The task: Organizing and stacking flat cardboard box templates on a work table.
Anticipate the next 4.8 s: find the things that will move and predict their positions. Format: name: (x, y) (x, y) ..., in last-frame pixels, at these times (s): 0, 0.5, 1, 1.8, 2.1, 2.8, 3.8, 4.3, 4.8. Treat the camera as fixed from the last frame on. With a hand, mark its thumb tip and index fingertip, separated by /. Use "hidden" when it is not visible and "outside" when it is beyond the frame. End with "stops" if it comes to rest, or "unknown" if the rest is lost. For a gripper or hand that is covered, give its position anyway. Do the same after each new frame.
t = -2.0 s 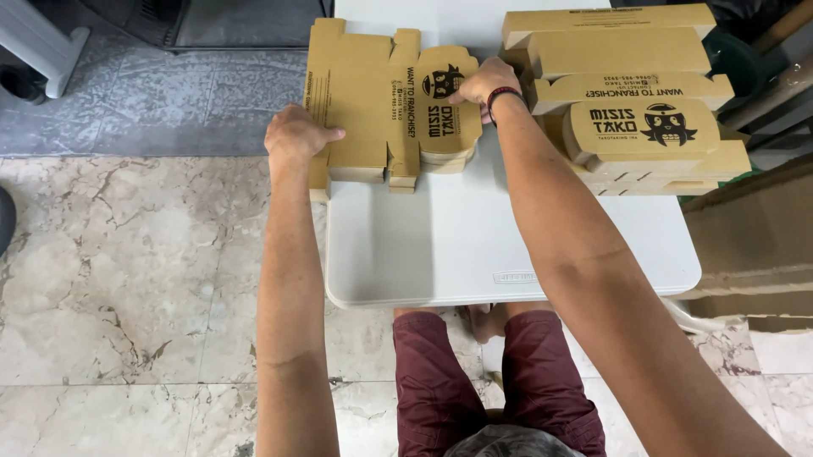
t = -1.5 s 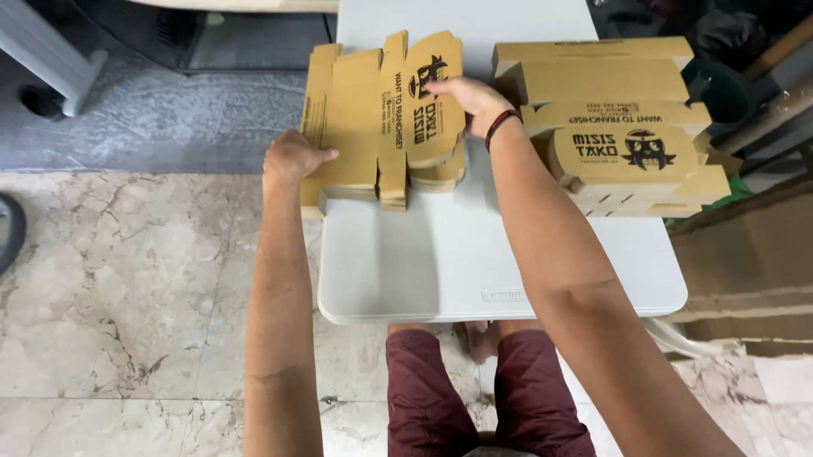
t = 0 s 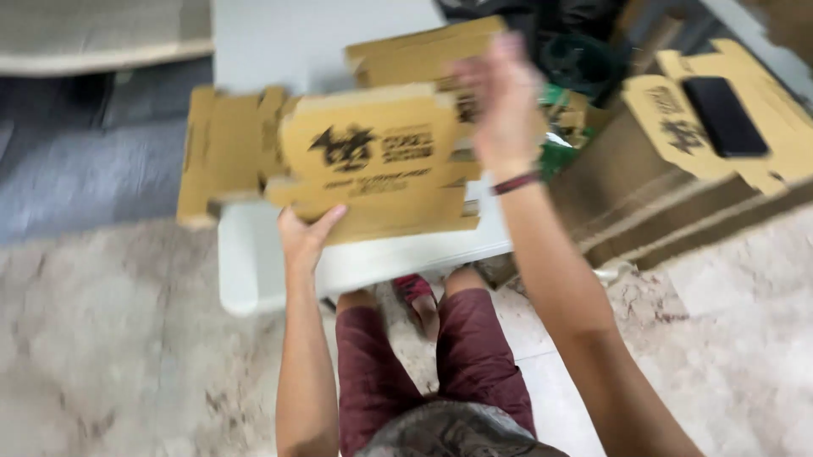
bundle of flat brown printed cardboard box templates: (375, 171) (384, 180) (407, 165) (396, 180) (390, 186) (405, 194) (374, 297) (377, 412) (390, 415)
left hand: (349, 208)/(322, 190) (352, 216)/(336, 198) (363, 218)/(345, 207) (367, 220)/(338, 204) (370, 228)/(346, 214) (366, 225)/(350, 213) (335, 334)/(324, 326) (323, 403)/(314, 384) (329, 398)/(303, 381)
right hand: (497, 48)/(478, 83) (90, 131)/(106, 144) (392, 134)/(388, 121) (476, 189)/(491, 185) (471, 198)/(480, 182) (358, 136)/(338, 32) (441, 288)/(458, 279) (423, 361)/(436, 300) (395, 352)/(431, 355)

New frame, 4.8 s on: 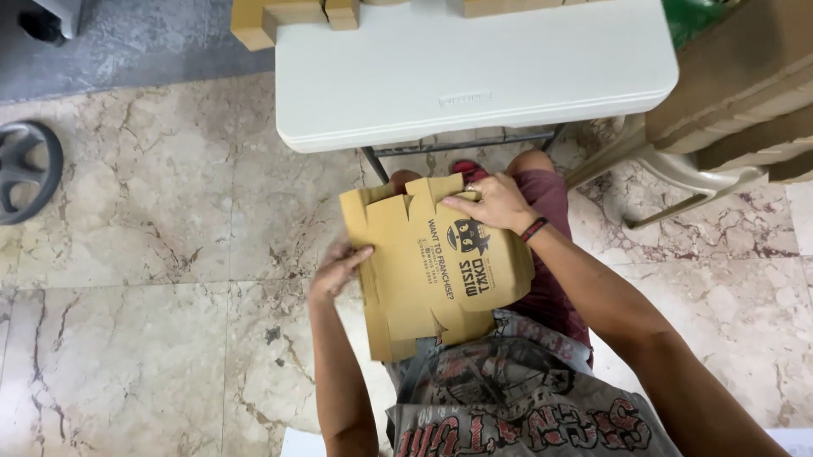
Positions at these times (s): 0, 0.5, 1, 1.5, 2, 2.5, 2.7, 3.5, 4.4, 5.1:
bundle of flat brown printed cardboard box templates: (429, 263) (414, 255) (416, 253) (429, 248) (444, 235) (463, 223) (460, 227) (446, 248) (433, 245) (431, 244)
left hand: (372, 237)/(349, 223) (398, 200)/(421, 176) (390, 175)/(381, 216) (353, 188)/(366, 224) (376, 182)/(377, 225) (369, 164)/(379, 212) (360, 167)/(378, 216) (334, 188)/(356, 230) (321, 201)/(343, 240) (330, 190)/(349, 233)
right hand: (444, 200)/(481, 211) (416, 214)/(461, 216) (412, 226)/(454, 219) (408, 247)/(453, 216) (436, 243)/(472, 214) (556, 227)/(519, 205) (529, 246)/(506, 227) (511, 239)/(492, 234) (504, 259)/(478, 224) (491, 274)/(461, 227)

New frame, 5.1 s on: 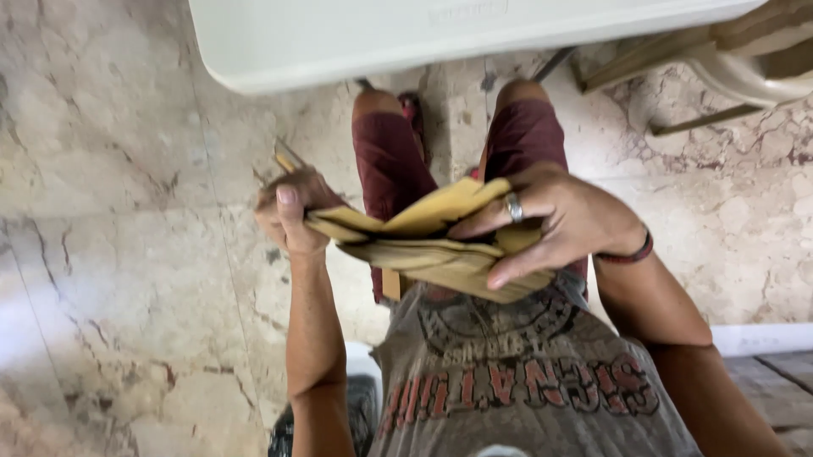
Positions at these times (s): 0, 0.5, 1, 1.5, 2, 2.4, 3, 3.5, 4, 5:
bundle of flat brown printed cardboard box templates: (419, 248) (421, 246) (422, 246) (413, 249) (417, 248) (417, 246) (418, 245) (420, 242) (418, 242) (425, 220)
right hand: (492, 286)/(457, 231) (501, 288)/(456, 233) (499, 287)/(457, 233) (490, 308)/(451, 244) (495, 293)/(450, 235) (488, 273)/(450, 216) (487, 298)/(455, 239) (493, 290)/(454, 228) (492, 280)/(458, 226) (478, 251)/(448, 200)

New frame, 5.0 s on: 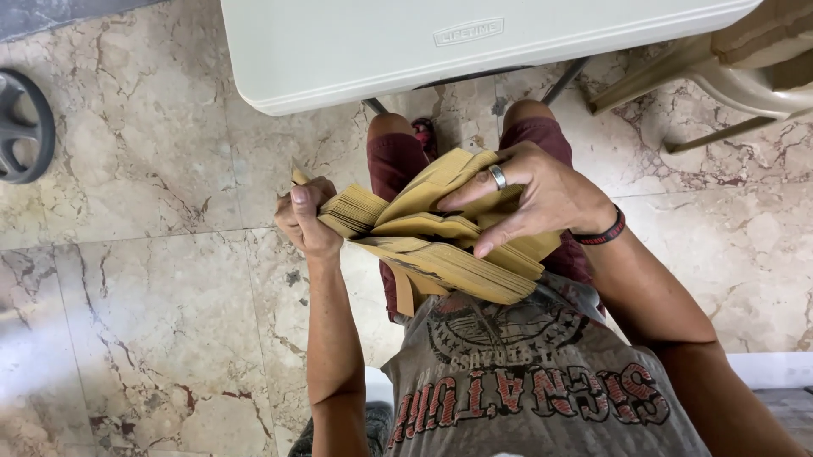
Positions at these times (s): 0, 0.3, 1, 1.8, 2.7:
right hand: (478, 261)/(448, 212) (474, 231)/(449, 188) (466, 272)/(433, 204) (459, 191)/(426, 188) (466, 278)/(425, 211)

